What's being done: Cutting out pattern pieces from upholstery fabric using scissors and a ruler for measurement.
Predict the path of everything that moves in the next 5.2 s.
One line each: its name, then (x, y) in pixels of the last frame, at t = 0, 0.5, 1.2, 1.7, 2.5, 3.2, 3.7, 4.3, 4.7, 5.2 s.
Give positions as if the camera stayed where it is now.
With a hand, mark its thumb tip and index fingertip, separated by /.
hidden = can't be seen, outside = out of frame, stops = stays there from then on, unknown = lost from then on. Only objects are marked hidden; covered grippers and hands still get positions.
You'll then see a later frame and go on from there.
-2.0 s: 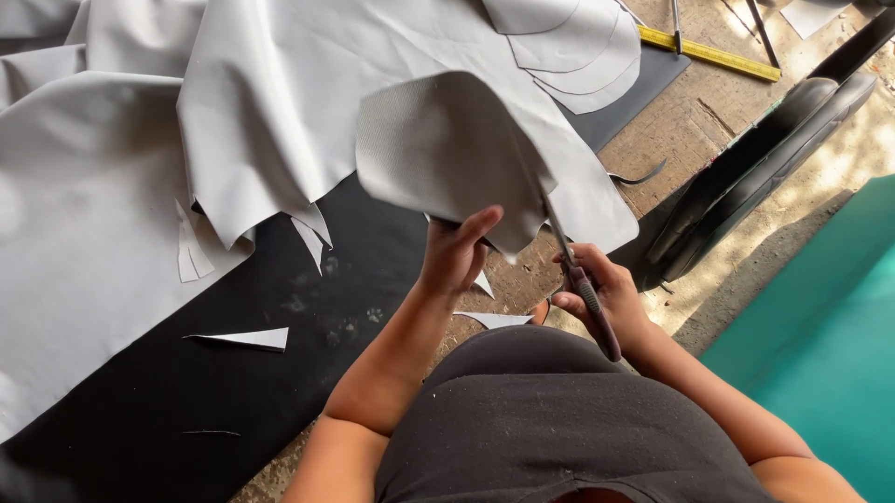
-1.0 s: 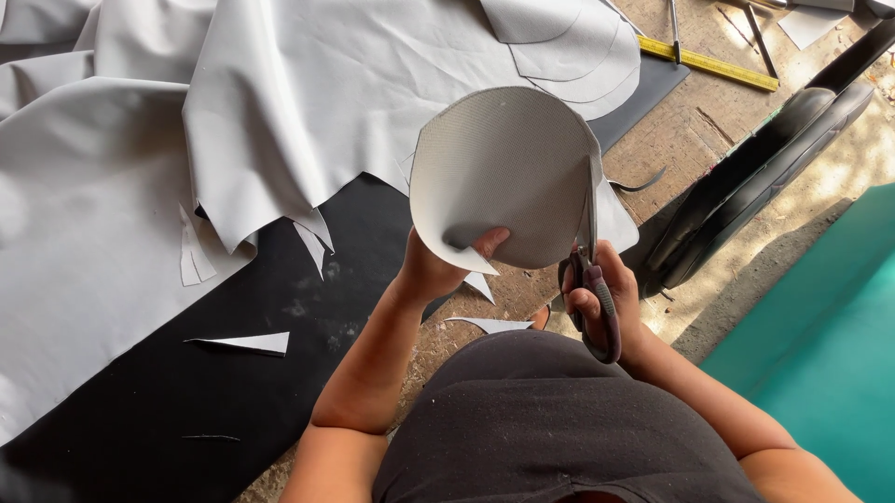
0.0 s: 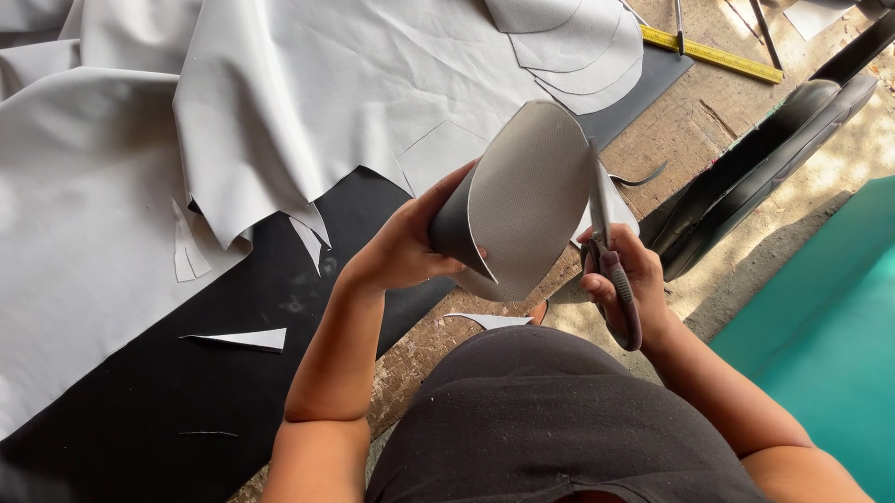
scissors with maroon and gray handles: (603, 245) (668, 64) (574, 278) (545, 281) (539, 272) (519, 243) (520, 212) (523, 199) (530, 182) (521, 161)
rounded gray fabric pattern piece: (520, 198) (568, 73) (550, 22) stops
left hand: (481, 258)/(479, 160) (492, 198)/(462, 130) (535, 325)/(536, 311) (497, 252)/(489, 256) (514, 264)/(497, 263) (504, 227)/(501, 230) (500, 226)/(497, 228) stops
right hand: (577, 281)/(580, 241) (634, 63)/(646, 43) (558, 272)/(560, 293) (540, 263)/(530, 287) (532, 252)/(523, 281) (517, 229)/(502, 256) (511, 197)/(509, 222) (508, 186)/(514, 208) (511, 179)/(523, 193) (501, 167)/(520, 172)

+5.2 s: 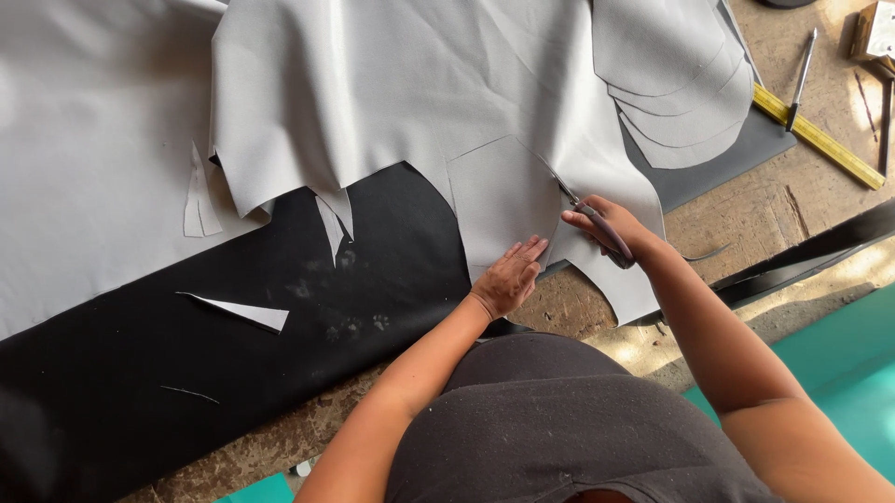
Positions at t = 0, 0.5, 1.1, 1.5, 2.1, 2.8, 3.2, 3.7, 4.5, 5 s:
scissors with maroon and gray handles: (583, 210) (584, 226) (583, 212) (577, 195) (564, 171) (566, 113) (553, 107) (529, 126) (684, 191) (719, 362)
rounded gray fabric pattern piece with black reverse: (503, 200) (503, 200) (503, 200) (503, 200) (503, 200) (503, 200) (503, 200) (503, 200) (555, 222) (552, 228)
left hand: (535, 271)/(538, 268) (534, 272)/(537, 269) (534, 272)/(537, 269) (535, 271)/(537, 269) (533, 270)/(536, 267) (536, 278)/(536, 276) (540, 277)/(539, 275) (542, 280)/(543, 278) (552, 201)/(553, 180) (497, 194)/(492, 184)
right hand: (561, 213)/(576, 217) (562, 223)/(574, 235) (564, 215)/(577, 225) (559, 202)/(569, 211) (544, 178)/(560, 188) (562, 137)/(554, 123) (560, 132)/(545, 123) (534, 147)/(520, 136) (648, 206)/(679, 168) (687, 376)/(714, 352)

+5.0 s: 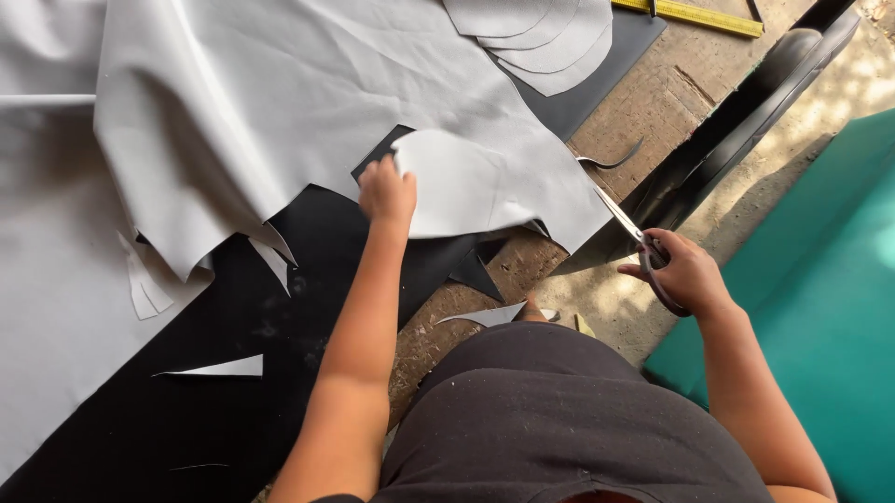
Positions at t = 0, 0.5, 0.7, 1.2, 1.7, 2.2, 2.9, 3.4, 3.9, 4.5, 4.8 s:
scissors with maroon and gray handles: (645, 245) (594, 272) (570, 286) (539, 311) (521, 322) (532, 303) (517, 301) (524, 294) (535, 301) (548, 311) (547, 310)
rounded gray fabric pattern piece with black reverse: (459, 186) (445, 234) (441, 220) (432, 234) (409, 273) (428, 299) (410, 291) (430, 304) (420, 320) (410, 356) (412, 361)
left hand: (401, 176)/(395, 169) (433, 243)/(397, 225) (410, 227)/(401, 210) (389, 256)/(369, 247) (381, 289)/(364, 281) (392, 304)/(376, 291) (385, 301)/(370, 294) (392, 311)/(378, 297) (387, 315)/(373, 291) (367, 333)/(370, 309) (374, 334)/(379, 308)
right hand: (619, 268)/(641, 239) (574, 302)/(590, 264) (553, 303)/(555, 286) (521, 346)/(516, 302) (502, 361)/(497, 324) (503, 353)/(508, 281) (494, 348)/(493, 286) (503, 342)/(504, 275) (515, 356)/(507, 289) (536, 378)/(527, 300) (538, 379)/(528, 303)

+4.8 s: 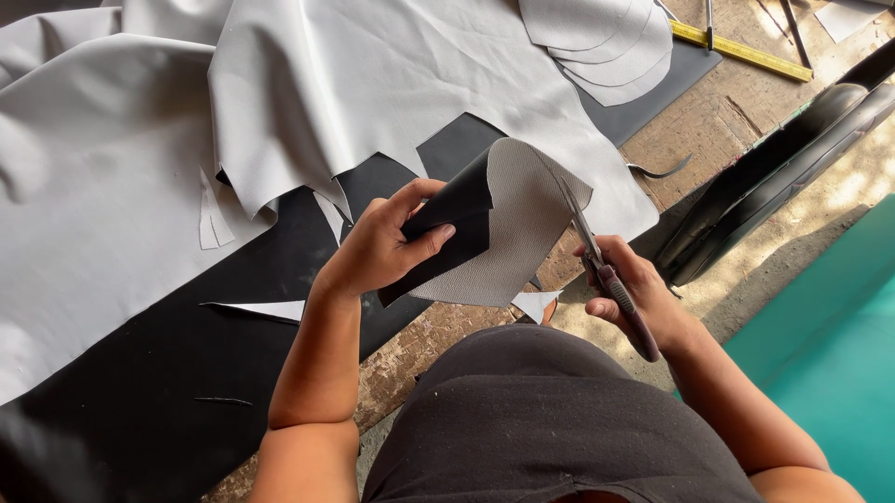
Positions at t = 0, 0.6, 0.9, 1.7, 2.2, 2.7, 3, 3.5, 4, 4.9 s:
scissors with maroon and gray handles: (597, 261) (586, 267) (582, 259) (595, 236) (565, 242) (533, 231) stops
rounded gray fabric pattern piece with black reverse: (496, 226) (455, 195) (477, 149) (485, 147) (450, 168) (419, 178) (476, 89) (609, 3) (614, 16) (716, 61)
stack of gray fabric pattern pieces: (606, 46) (606, 46) (606, 46) (606, 46) (606, 46) (606, 46) (606, 46) (606, 46) (609, 45) (660, 115)
left hand: (448, 230)/(462, 198) (289, 252)/(393, 135) (488, 197)/(475, 164) (493, 231)/(495, 201) (459, 236)/(459, 205) (432, 227)/(424, 194) (487, 153)/(472, 119) (562, 18)/outside outside (560, 117)/(550, 121)
right hand: (585, 312)/(580, 251) (569, 306)/(568, 264) (559, 289)/(556, 250) (573, 268)/(574, 225) (542, 265)/(542, 241) (499, 214)/(517, 208) (537, 199)/(543, 187) (688, 52)/(702, 48) (667, 19)/(664, 45) (754, 50)/(759, 36)

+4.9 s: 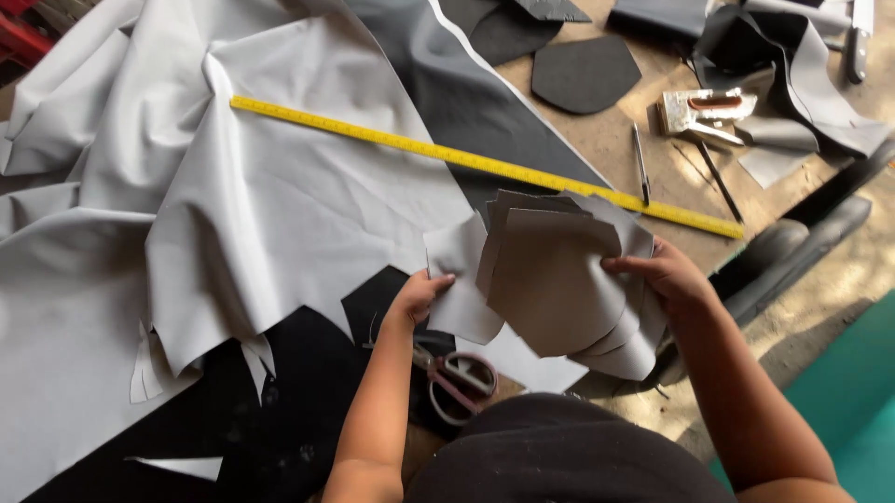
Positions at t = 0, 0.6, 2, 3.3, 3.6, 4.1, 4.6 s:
scissors with maroon and gray handles: (441, 373) (441, 373) (441, 373) (441, 373) (425, 363) (452, 366) (551, 280)
rounded gray fabric pattern piece with black reverse: (557, 279) (476, 323) (490, 333) hidden hidden hidden hidden
stack of gray fabric pattern pieces: (552, 282) (494, 315) (501, 325) (605, 79) stops
large gray upholstery fabric sheet: (238, 217) (238, 217) (238, 217) (238, 217) (238, 217) (238, 217) (258, 242)
left hand: (460, 276)/(457, 273) (422, 306)/(444, 310) (471, 343)/(478, 332) (434, 314)/(431, 304) (333, 343)/(332, 337) (201, 358)/(163, 332) (192, 362)/(187, 333)
right hand: (595, 269)/(605, 250) (535, 304)/(546, 283) (502, 372)/(509, 349) (524, 234)/(527, 229) (454, 384)/(459, 363) (451, 398)/(451, 356) (533, 302)/(551, 287)

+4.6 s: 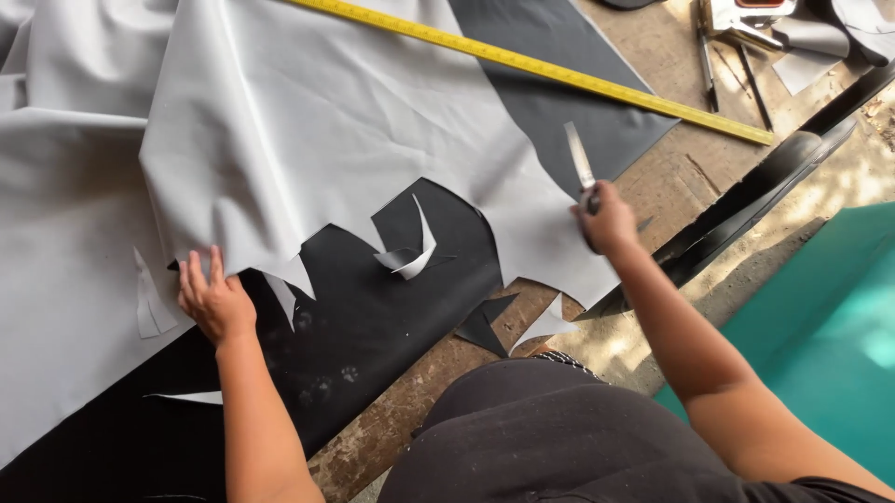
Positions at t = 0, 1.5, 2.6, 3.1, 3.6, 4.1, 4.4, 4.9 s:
scissors with maroon and gray handles: (587, 186) (764, 43) hidden (686, 82) hidden hidden hidden hidden
large gray upholstery fabric sheet: (266, 154) (346, 215) (279, 255) (291, 236) (290, 201) (274, 228) stops
long yellow ruler: (510, 59) (510, 59) (510, 59) (510, 59) (510, 59) (505, 45) (441, 133) (471, 238)
silver and black pen: (706, 67) (706, 67) (570, 104) (536, 95) (569, 42) (582, 56) (519, 121) (479, 218)
left hand: (223, 279)/(215, 247) (306, 399)/(299, 415) (111, 449)/(66, 491) (218, 247)/(214, 193) (93, 197)/(80, 193) (277, 309)/(265, 298) (302, 347)/(298, 334) (307, 336)/(281, 341)
right hand: (574, 207)/(592, 191) (735, 53)/(755, 37) (562, 127)/(574, 122) (528, 129)/(547, 123) (559, 61)/(575, 64) (587, 87)/(594, 64) (502, 126)/(489, 119) (467, 236)/(445, 218)

